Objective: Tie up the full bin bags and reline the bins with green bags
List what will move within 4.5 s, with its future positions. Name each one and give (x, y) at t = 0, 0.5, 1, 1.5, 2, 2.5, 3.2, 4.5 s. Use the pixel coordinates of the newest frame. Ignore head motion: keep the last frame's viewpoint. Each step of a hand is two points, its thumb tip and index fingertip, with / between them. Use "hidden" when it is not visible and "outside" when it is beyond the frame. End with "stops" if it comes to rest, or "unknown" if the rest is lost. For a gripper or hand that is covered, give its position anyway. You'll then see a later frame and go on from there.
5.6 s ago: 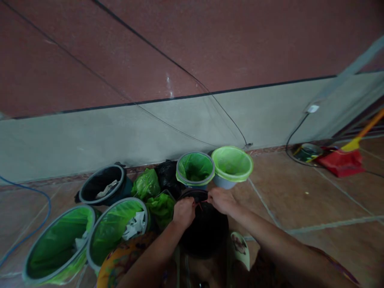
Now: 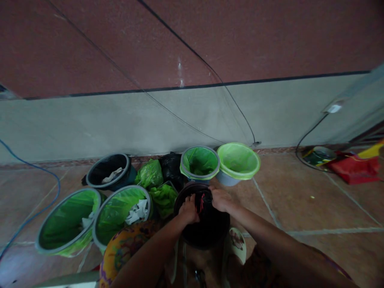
black bin bag with red drawstring: (205, 214) (204, 222) (205, 217) (192, 193) (154, 153) (159, 164) (160, 166) (160, 159)
green bin bag: hidden hidden hidden hidden hidden hidden (160, 196) (174, 159)
left hand: (197, 223)/(195, 196) (204, 214)/(201, 215) (205, 205)/(204, 200) (189, 202)/(171, 173) (149, 161)/(139, 150) (158, 175)/(154, 166) (149, 174)/(148, 166) (129, 170)/(131, 171)
right hand: (214, 201)/(208, 191) (208, 225)/(202, 202) unknown

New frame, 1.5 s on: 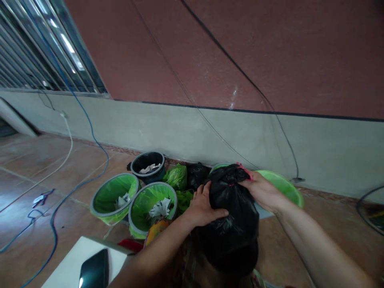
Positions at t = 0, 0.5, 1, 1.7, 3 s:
black bin bag with red drawstring: (231, 208) (193, 159) (189, 170) (190, 172) (191, 166)
green bin bag: hidden hidden hidden (185, 200) (215, 171)
left hand: (227, 215)/(210, 182) (188, 166)/(181, 153) (186, 180)/(184, 170) (179, 176)/(179, 169) (173, 169)/(174, 170)
right hand: (231, 179)/(226, 178) (199, 152)/(197, 150) (191, 173)/(192, 164) (184, 193)/(182, 191) (263, 160)/(265, 159)

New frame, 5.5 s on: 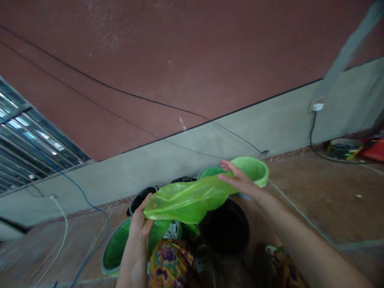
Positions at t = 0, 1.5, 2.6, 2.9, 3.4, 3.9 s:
green bin bag: (189, 200) (211, 199) (226, 209) (228, 215) (227, 209) (225, 212)
left hand: (152, 199)/(153, 194) (162, 195)/(165, 192) (200, 195)/(201, 190) (207, 203)/(198, 181) (193, 221)/(192, 224) (172, 215)/(171, 216)
right hand: (219, 177)/(220, 162) (238, 162)/(242, 165) (200, 200)/(195, 189) (203, 194)/(203, 196) (237, 162)/(241, 163) (249, 163)/(258, 157)

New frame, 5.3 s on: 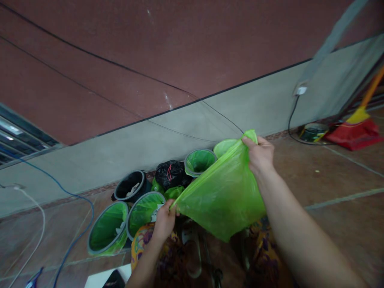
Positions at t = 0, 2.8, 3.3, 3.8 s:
green bin bag: (223, 192) (222, 200) (208, 197) (206, 200)
right hand: (242, 135)/(243, 139) (222, 190)/(222, 190) (220, 180)/(221, 182) unknown

